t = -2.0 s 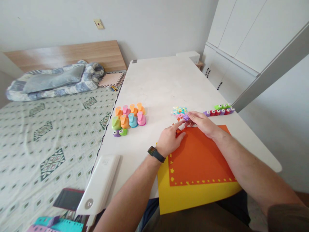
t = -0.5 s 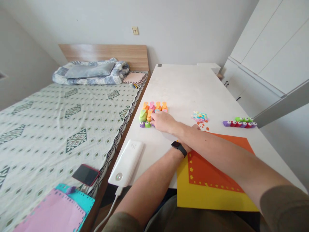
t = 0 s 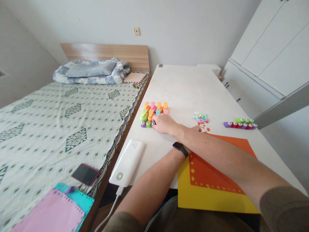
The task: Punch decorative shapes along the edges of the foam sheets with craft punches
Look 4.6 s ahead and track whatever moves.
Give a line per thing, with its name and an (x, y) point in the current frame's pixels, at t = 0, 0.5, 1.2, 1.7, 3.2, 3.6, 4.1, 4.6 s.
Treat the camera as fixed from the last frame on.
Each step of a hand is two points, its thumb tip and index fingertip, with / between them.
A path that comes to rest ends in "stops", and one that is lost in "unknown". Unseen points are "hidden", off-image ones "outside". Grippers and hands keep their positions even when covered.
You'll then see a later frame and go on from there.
small green craft punch: (238, 121) (238, 121) (238, 121) (234, 112) (211, 125) (210, 127) stops
orange foam sheet: (220, 162) (219, 161) (225, 160) (226, 160) (221, 156) stops
right hand: (153, 125)/(155, 124) (177, 115)/(179, 110) (241, 121)/(242, 119) (236, 113)/(237, 112) (212, 129)/(211, 123) (211, 132)/(208, 124) (210, 133)/(205, 125) (211, 133)/(205, 126)

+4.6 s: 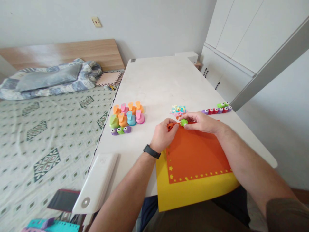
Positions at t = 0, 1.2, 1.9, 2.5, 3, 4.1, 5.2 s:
right hand: (185, 128)/(179, 121) (185, 130)/(180, 124) (184, 131)/(181, 126) (184, 131)/(180, 126) (184, 132)/(179, 127) stops

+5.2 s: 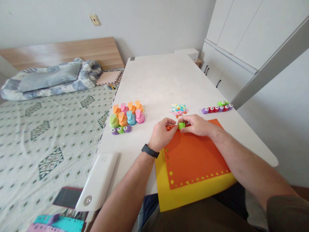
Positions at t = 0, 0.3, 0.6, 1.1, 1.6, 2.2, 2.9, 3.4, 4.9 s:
small green craft punch: (182, 126) (182, 126) (182, 126) (182, 126) (181, 127) (181, 126) (183, 116) stops
left hand: (177, 127)/(176, 125) (177, 127)/(176, 124) (178, 127)/(176, 125) (183, 132)/(178, 124) (184, 132)/(179, 126) (185, 132)/(180, 125) (179, 131)/(178, 125) (177, 131)/(180, 123) (178, 130)/(183, 120)
right hand: (181, 131)/(180, 128) (181, 132)/(180, 127) (181, 131)/(180, 128) (183, 130)/(180, 128) (182, 131)/(181, 129) (182, 131)/(180, 128) (182, 120)/(180, 118) (186, 110)/(182, 117) (184, 112)/(182, 118)

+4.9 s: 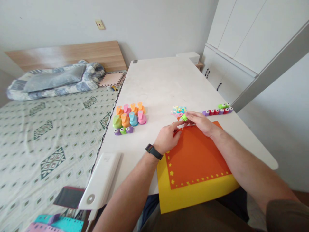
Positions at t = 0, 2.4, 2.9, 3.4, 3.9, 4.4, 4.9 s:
small green craft punch: (184, 117) (135, 129) stops
small green craft punch: (220, 107) (220, 107) (220, 107) (220, 107) (220, 107) (218, 106) (187, 118)
left hand: (180, 132)/(185, 122) (177, 133)/(180, 129) (176, 131)/(179, 128) unknown
right hand: (186, 114)/(183, 120) (132, 133)/(137, 127) (130, 133)/(136, 126) (155, 115)/(159, 109) (221, 104)/(224, 102) (221, 105)/(222, 105) (190, 117)/(191, 115)

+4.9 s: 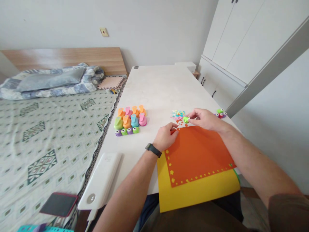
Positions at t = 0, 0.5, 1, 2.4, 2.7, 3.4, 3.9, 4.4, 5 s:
small green craft punch: (186, 120) (181, 122) (182, 123) (184, 126) stops
left hand: (177, 131)/(178, 128) (177, 130)/(178, 127) (178, 130)/(178, 127) (178, 130)/(179, 128) (178, 130)/(179, 128) (178, 131)/(179, 128) (178, 131)/(179, 128) (179, 132)/(180, 128) (186, 134)/(180, 125)
right hand: (189, 120)/(190, 118) (184, 124)/(184, 121) (184, 127)/(183, 122) (184, 131)/(179, 124) (184, 131)/(178, 124) (184, 132)/(179, 126) (184, 132)/(180, 127) stops

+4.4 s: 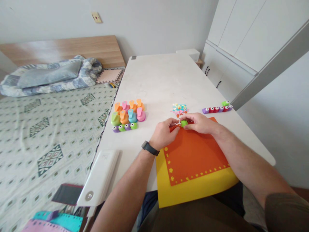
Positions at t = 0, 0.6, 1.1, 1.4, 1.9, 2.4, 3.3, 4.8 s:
small green craft punch: (184, 124) (183, 125) (183, 126) (182, 125) (182, 125) (183, 125) (185, 113) (185, 112)
left hand: (179, 128)/(179, 123) (186, 130)/(180, 121) (187, 131)/(182, 124) (187, 131)/(181, 125) (186, 131)/(182, 126) (186, 131)/(182, 122) (180, 128)/(179, 122) (180, 128)/(179, 125)
right hand: (184, 128)/(180, 123) (184, 129)/(179, 124) (184, 129)/(178, 125) (183, 129)/(178, 126) (182, 129)/(178, 125) (183, 129)/(178, 125) (188, 110)/(184, 115) (187, 110)/(185, 112)

